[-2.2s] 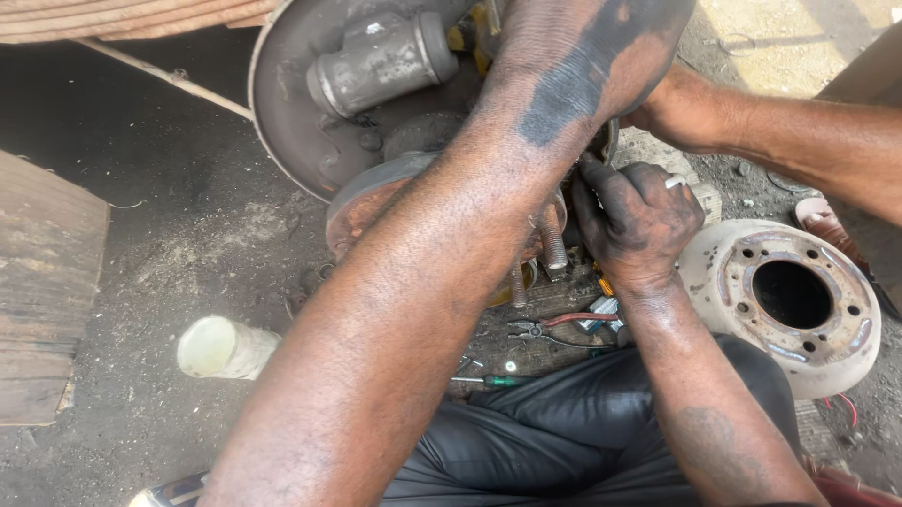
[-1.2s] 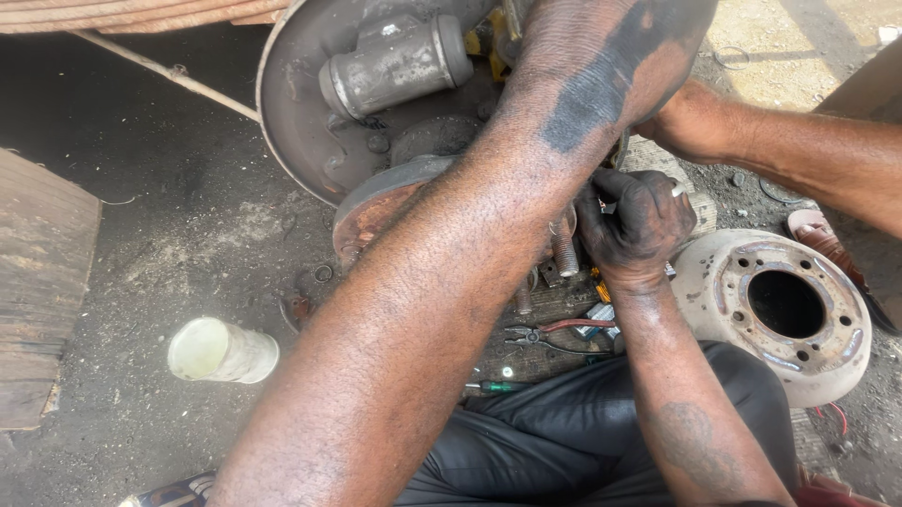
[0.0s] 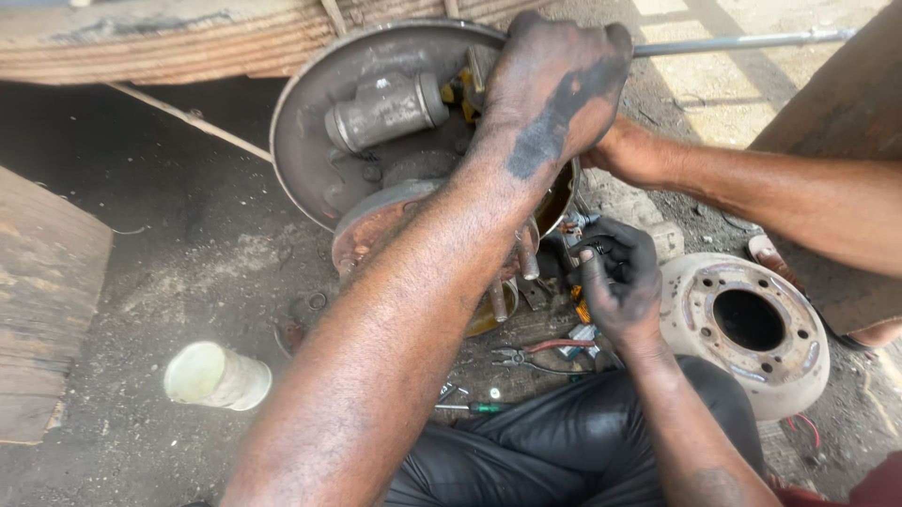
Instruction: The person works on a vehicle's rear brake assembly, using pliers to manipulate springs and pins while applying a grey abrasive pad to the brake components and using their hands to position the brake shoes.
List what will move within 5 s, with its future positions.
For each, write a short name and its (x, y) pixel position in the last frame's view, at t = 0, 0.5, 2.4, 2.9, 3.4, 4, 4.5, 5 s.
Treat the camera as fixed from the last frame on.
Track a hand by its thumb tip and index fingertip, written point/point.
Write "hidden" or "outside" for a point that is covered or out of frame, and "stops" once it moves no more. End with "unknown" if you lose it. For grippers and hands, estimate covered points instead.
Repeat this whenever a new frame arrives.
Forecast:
red-handled pliers: (527, 356) (527, 356) (527, 356) (527, 356) (527, 356) (527, 356) (527, 334) (526, 355)
small silver retainer washer: (495, 392) (495, 392) (495, 392) (502, 376) (509, 359) (484, 368) (440, 345) (453, 356)
left hand: (609, 64)/(590, 46) (622, 76)/(613, 56) unknown
right hand: (587, 250)/(598, 224) (595, 243)/(592, 240) (525, 367)/(520, 368) (512, 371)/(509, 363) (515, 364)/(511, 350) (505, 359)/(506, 344) (551, 319)/(551, 317) (553, 382)/(545, 369)

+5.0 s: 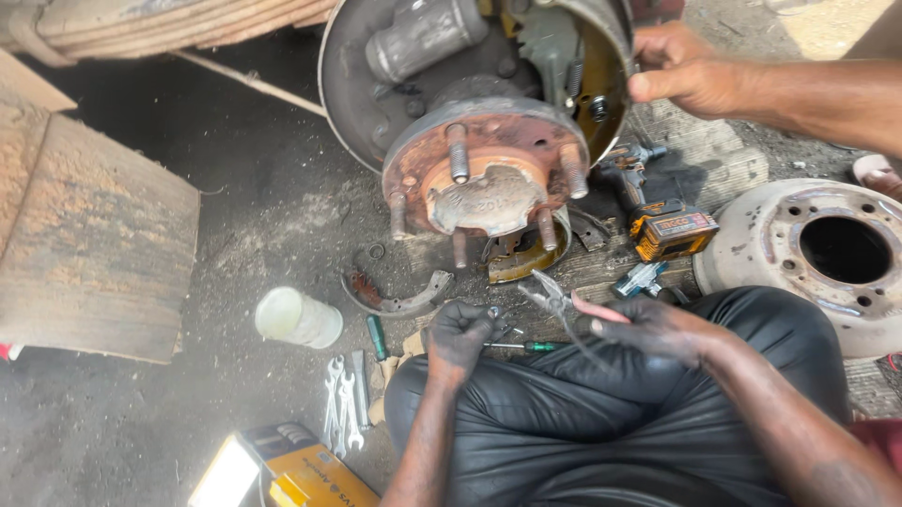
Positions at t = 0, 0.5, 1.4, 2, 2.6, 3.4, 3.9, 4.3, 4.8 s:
red-handled pliers: (564, 307) (590, 370) (592, 377) (593, 383) (599, 382) (621, 182) (623, 178) (620, 156) (603, 151)
small silver retainer washer: (493, 313) (532, 327) (550, 340) (558, 342) (571, 336) (614, 114) (597, 116) (602, 98) (580, 108)
left hand: (488, 315)/(487, 315) (523, 331)/(518, 326) (542, 339)/(543, 332) (549, 341)/(548, 334) (561, 334)/(562, 326) (719, 337)/(624, 239) (719, 314)/(630, 221) (674, 255)/(620, 202) (645, 242)/(618, 180)
right hand: (594, 334)/(587, 324) (637, 420)/(604, 388) (649, 417)/(618, 417) (648, 422)/(606, 398) (649, 423)/(613, 390) (653, 221)/(602, 213) (636, 219)/(617, 201) (623, 203)/(611, 195) (598, 185)/(631, 197)

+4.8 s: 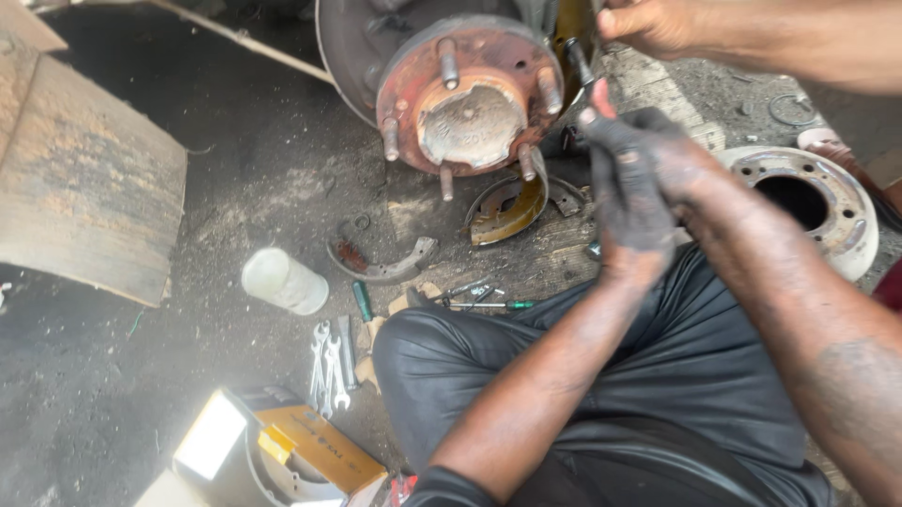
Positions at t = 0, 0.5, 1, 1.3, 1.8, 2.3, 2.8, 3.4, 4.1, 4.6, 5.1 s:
red-handled pliers: (592, 89) (578, 107) (572, 122) (573, 126) (530, 279) (502, 318) (486, 292) (482, 310) (474, 317) stops
small silver retainer washer: (572, 45) hidden hidden hidden (528, 260) stops
small black coil spring: hidden hidden hidden hidden hidden hidden hidden (616, 64) (580, 45) stops
left hand: (626, 150)/(605, 114) (586, 157)/(613, 156) (573, 171)/(579, 153) (576, 174)/(579, 155) (510, 312)/(521, 299) (477, 354)/(489, 345) (462, 332)/(477, 324) (455, 352)/(470, 343) (452, 346)/(467, 338) stops
right hand: (587, 117)/(617, 139) (598, 137)/(602, 142) (587, 144)/(577, 154) (591, 123)/(586, 133) (567, 282)/(565, 274) (536, 319)/(531, 312) (535, 301)/(528, 307) (605, 119)/(613, 82) (593, 84)/(599, 63) (589, 97)/(596, 87) (596, 117)/(620, 114)

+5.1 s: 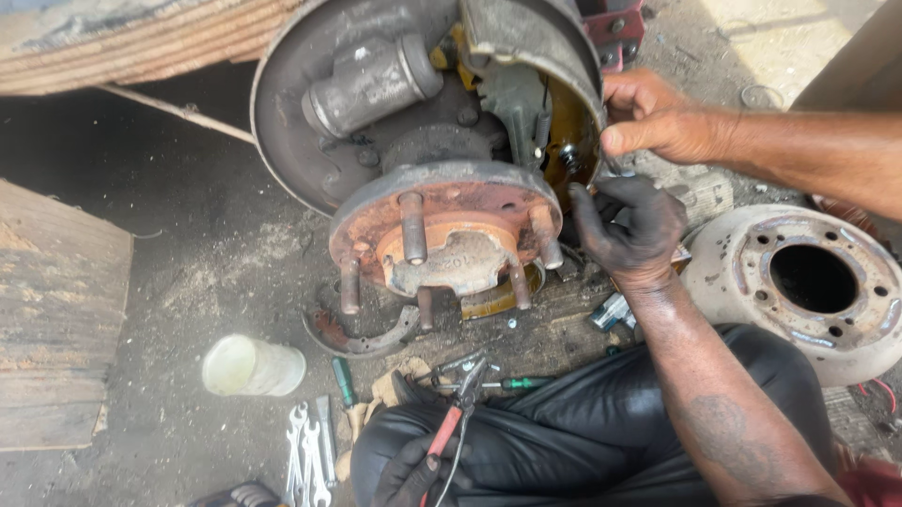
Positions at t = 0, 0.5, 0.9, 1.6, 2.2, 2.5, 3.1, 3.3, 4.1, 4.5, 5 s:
red-handled pliers: (461, 404) (435, 396) (459, 391) (531, 419) (516, 380) (499, 365) (561, 361) (597, 365) (575, 379) (579, 399) (582, 405)
small silver retainer washer: (512, 323) (512, 323) (526, 332) (563, 357) (552, 424) (533, 434) (513, 417) (506, 412) (561, 434) (534, 363) (545, 363)
left hand: (431, 438)/(448, 422) (445, 453)/(442, 438) (453, 456)/(457, 442) outside/(534, 457) (538, 459)/(498, 387) (534, 439)/(528, 423) (574, 458)/(571, 450) (505, 417)/(511, 404) (556, 441)/(558, 418) (529, 375)/(526, 365) (540, 368)/(535, 365)
right hand: (581, 186)/(610, 184) (526, 307)/(529, 305) (526, 309)/(529, 307) (577, 360)/(559, 346) (563, 415)/(557, 415) (548, 425)/(529, 433) (574, 388)/(549, 380) (607, 390)/(575, 382) (574, 416)/(563, 424) (590, 454)/(573, 441) (595, 449)/(582, 449)

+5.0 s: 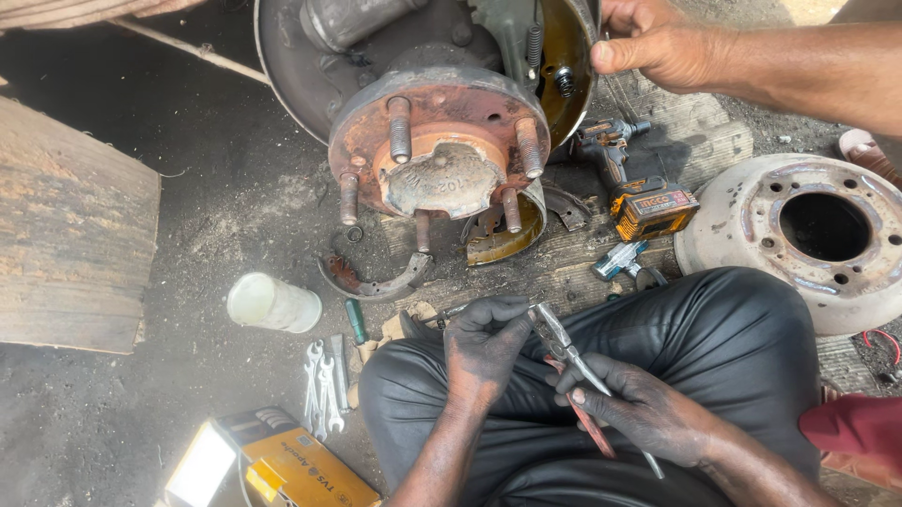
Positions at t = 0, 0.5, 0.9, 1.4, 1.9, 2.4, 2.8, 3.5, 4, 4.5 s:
red-handled pliers: (565, 352) (561, 349) (567, 352) (567, 357) (567, 359) (573, 362) (577, 367) (595, 195) (573, 151) (563, 141)
small silver retainer washer: (533, 311) (530, 310) (526, 312) (523, 316) (527, 317) (535, 319) (544, 322) (572, 140) (548, 82) (539, 76)
left hand: (528, 317)/(523, 314) (527, 319)/(525, 314) (517, 312)/(525, 305) (515, 314)/(520, 313) (519, 316)/(523, 314) (525, 317)/(530, 317) (536, 320)/(542, 320) (652, 357)/(581, 250) (671, 320)/(587, 205) (664, 277)/(576, 180)
right hand: (573, 391)/(562, 393) (576, 379)/(550, 367) (590, 375)/(558, 374) (590, 389)/(559, 391) (591, 389)/(558, 384) (599, 398)/(566, 384) (610, 435)/(582, 406) (641, 227)/(579, 237) (604, 175)/(562, 181) (612, 157)/(581, 187)

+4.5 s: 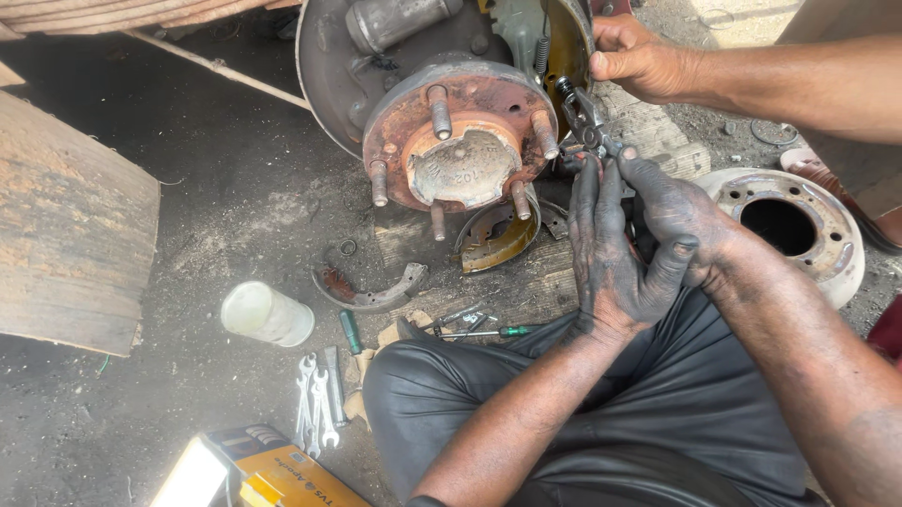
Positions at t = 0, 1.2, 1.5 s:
red-handled pliers: (591, 138) (596, 157) (597, 158)
small silver retainer washer: (564, 85) (575, 106) hidden
left hand: (694, 245)/(606, 169) (620, 194)/(634, 198) (606, 183)/(629, 191)
right hand: (631, 153)/(598, 185) (600, 229)/(663, 153) (592, 272)/(655, 159)

